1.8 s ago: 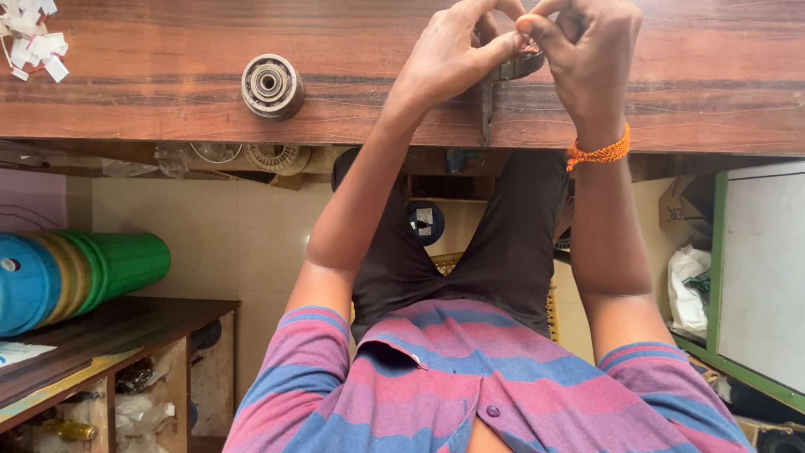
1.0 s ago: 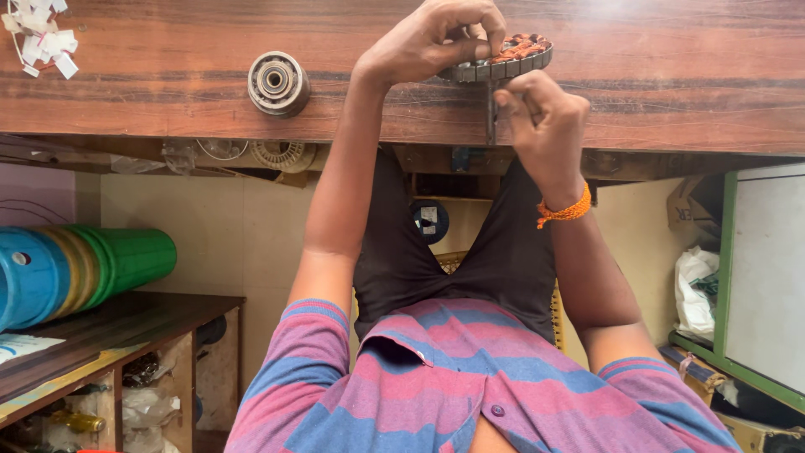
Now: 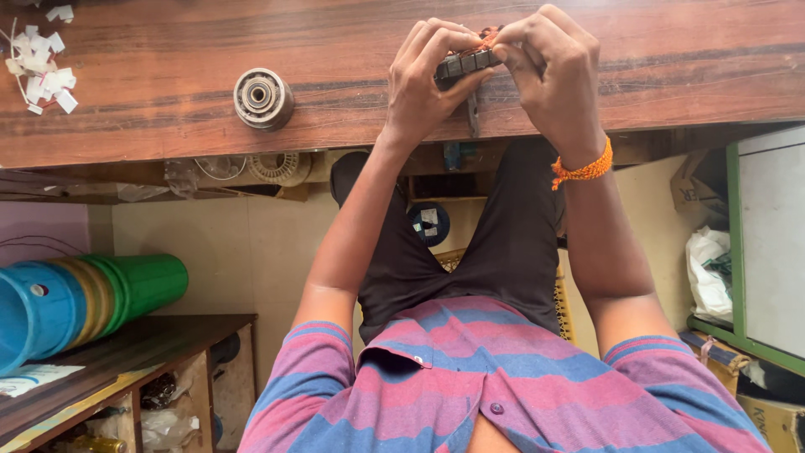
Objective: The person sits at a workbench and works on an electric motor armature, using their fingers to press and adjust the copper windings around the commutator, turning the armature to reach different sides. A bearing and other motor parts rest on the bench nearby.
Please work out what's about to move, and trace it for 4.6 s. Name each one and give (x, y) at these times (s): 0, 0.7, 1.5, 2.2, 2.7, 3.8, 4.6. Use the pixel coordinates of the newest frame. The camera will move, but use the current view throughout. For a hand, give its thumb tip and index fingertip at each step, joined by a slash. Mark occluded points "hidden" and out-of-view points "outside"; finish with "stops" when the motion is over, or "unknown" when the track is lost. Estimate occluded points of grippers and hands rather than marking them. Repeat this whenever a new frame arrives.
left hand: (491, 70)/(472, 44) (497, 28)/(493, 11) (462, 59)/(462, 51) (507, 79)/(492, 36) (496, 80)/(487, 48) (470, 55)/(470, 49) (500, 86)/(490, 46)
right hand: (500, 46)/(503, 45) (494, 11)/(508, 13) (459, 89)/(469, 95) (506, 81)/(509, 85) (516, 55)/(521, 54) (476, 77)/(493, 83) (505, 81)/(513, 93)

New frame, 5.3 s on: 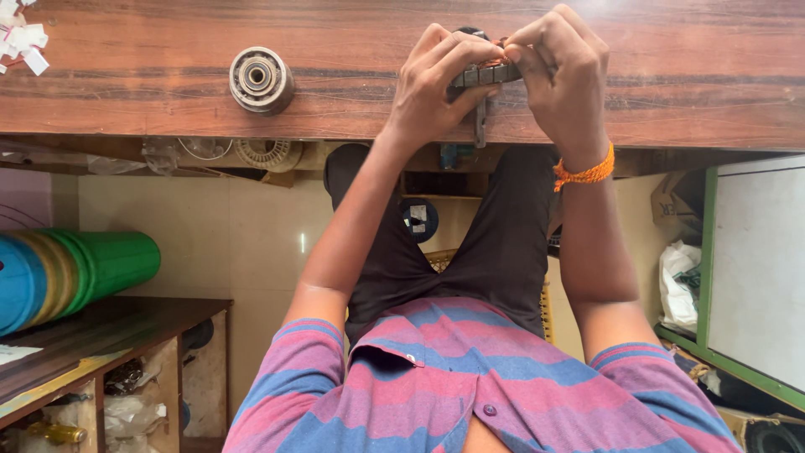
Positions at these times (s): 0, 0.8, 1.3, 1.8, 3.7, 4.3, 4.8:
copper-wound motor armature with shaft: (483, 69) (491, 54) (495, 47) (490, 49) (480, 74) (481, 63) (495, 62)
left hand: (497, 89)/(496, 48) (518, 328)/(561, 339) unknown
right hand: (512, 45)/(520, 49) (535, 29)/(536, 31) (534, 13)/(543, 21) (527, 13)/(532, 19) (520, 53)/(522, 61) (507, 32)/(513, 31) (507, 15)/(537, 13)

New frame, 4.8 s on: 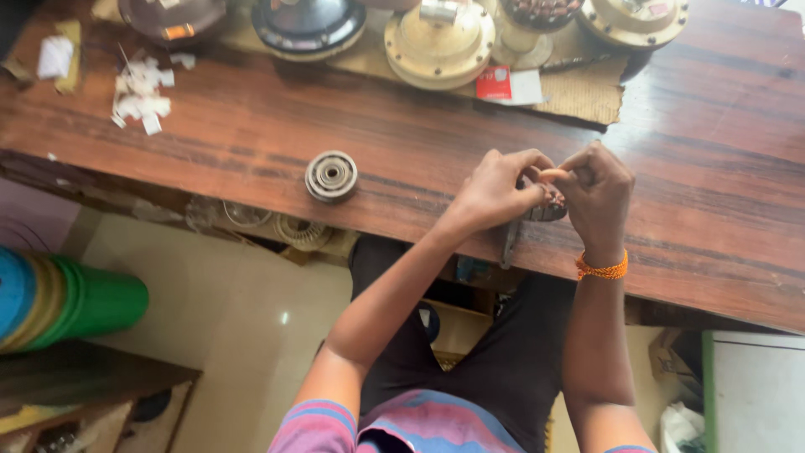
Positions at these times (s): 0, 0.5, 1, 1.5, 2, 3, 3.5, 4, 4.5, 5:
left hand: (546, 194)/(549, 171) (519, 199)/(525, 196) (523, 196)/(528, 190) (534, 227)/(536, 199) (547, 227)/(538, 197) (519, 195)/(526, 191) (532, 230)/(538, 197) (536, 223)/(527, 198) (549, 193)/(549, 178) (519, 199)/(526, 193)
right hand: (538, 169)/(563, 173) (515, 227)/(526, 237) (534, 228)/(540, 239) (554, 242)/(556, 239) (550, 189)/(558, 190) (509, 225)/(515, 232) (545, 229)/(548, 231) (546, 202)/(553, 201) (559, 169)/(573, 174) (505, 228)/(511, 235)

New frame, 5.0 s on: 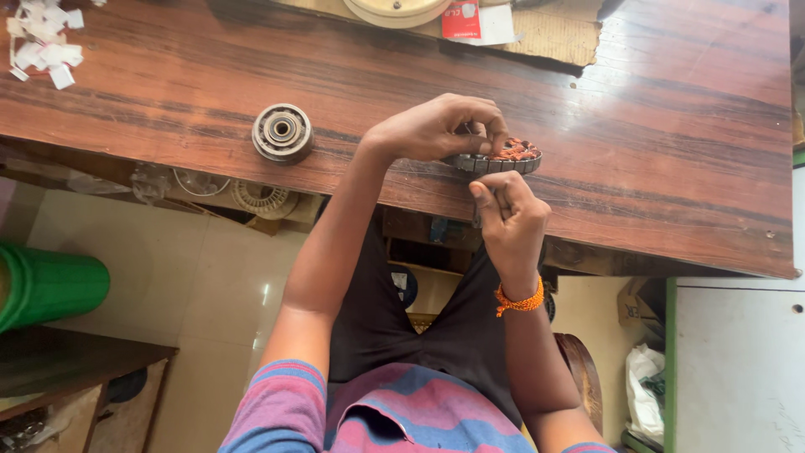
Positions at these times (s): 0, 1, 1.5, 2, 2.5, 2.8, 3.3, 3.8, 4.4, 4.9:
copper-wound motor armature with shaft: (492, 156) (489, 160) (493, 158) (492, 156) (489, 158) (487, 143) stops
left hand: (491, 151)/(498, 145) (509, 178)/(504, 149) (517, 143)/(517, 138) (477, 157)/(486, 149) (500, 182)/(514, 144) (499, 166)/(508, 129) (505, 167)/(508, 132) (512, 162)/(507, 134) (513, 127)/(515, 123) (486, 134)/(490, 129)
right hand: (477, 183)/(483, 191) (521, 143)/(522, 142) (526, 129)/(538, 134) (483, 186)/(488, 193) (511, 177)/(514, 186) (518, 172)/(522, 170) (527, 178)/(529, 176) (524, 130)/(528, 128) (527, 116)/(540, 123) (482, 165)/(489, 169)

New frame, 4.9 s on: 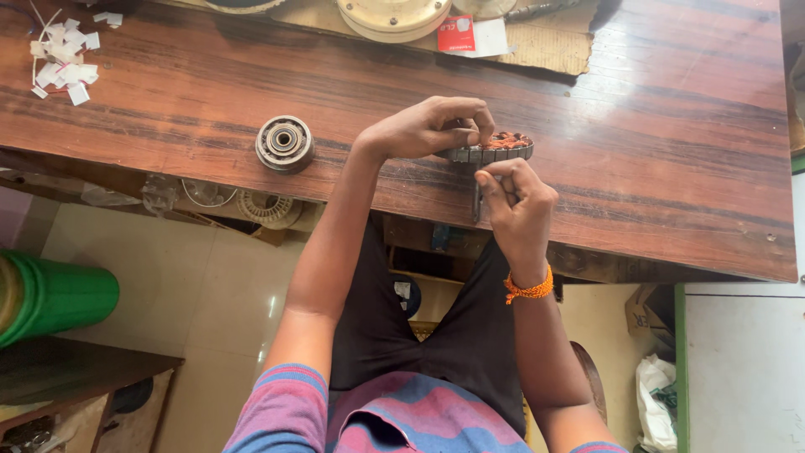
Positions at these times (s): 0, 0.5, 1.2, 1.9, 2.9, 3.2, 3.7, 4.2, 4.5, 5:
left hand: (483, 143)/(487, 138) (503, 170)/(497, 142) (512, 160)/(494, 146) (474, 146)/(485, 143) (502, 172)/(498, 147) (511, 154)/(501, 136) (481, 148)/(484, 141) (500, 184)/(500, 143) (504, 171)/(499, 147) (506, 165)/(498, 142)
right hand: (480, 173)/(486, 176) (523, 176)/(527, 173) (512, 127)/(521, 126) (482, 177)/(489, 182) (513, 146)/(514, 143) (507, 128)/(517, 123) (488, 180)/(493, 186) (516, 178)/(520, 183) (534, 178)/(537, 175) (512, 135)/(522, 133)

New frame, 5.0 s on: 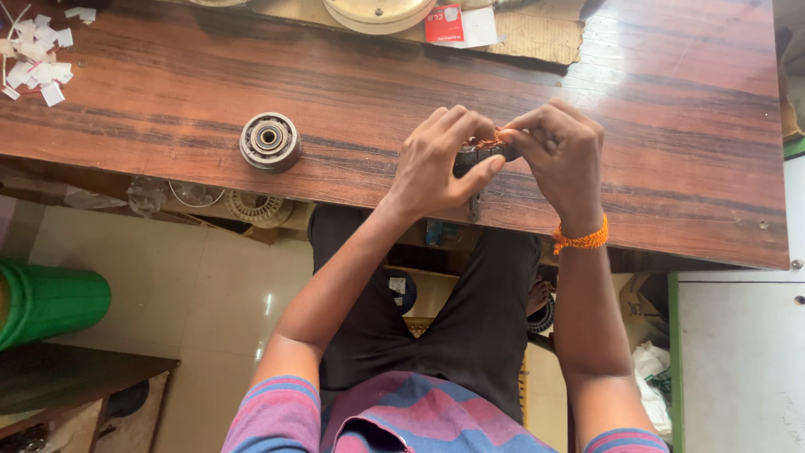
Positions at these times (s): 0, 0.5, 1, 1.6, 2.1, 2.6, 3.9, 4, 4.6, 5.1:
left hand: (497, 158)/(489, 135) (468, 142)/(476, 140) (465, 146)/(474, 141) (488, 158)/(484, 135) (501, 165)/(488, 140) (506, 167)/(493, 138) (469, 144)/(481, 138) (469, 142)/(482, 138) (499, 167)/(505, 131) (494, 171)/(501, 137)
right hand: (503, 127)/(513, 125) (489, 157)/(498, 160) (498, 173)/(495, 174) (510, 183)/(503, 180) (516, 149)/(513, 144) (513, 140)/(511, 139) (487, 174)/(493, 179) (495, 174)/(499, 180) (520, 171)/(520, 171) (506, 148)/(509, 148)

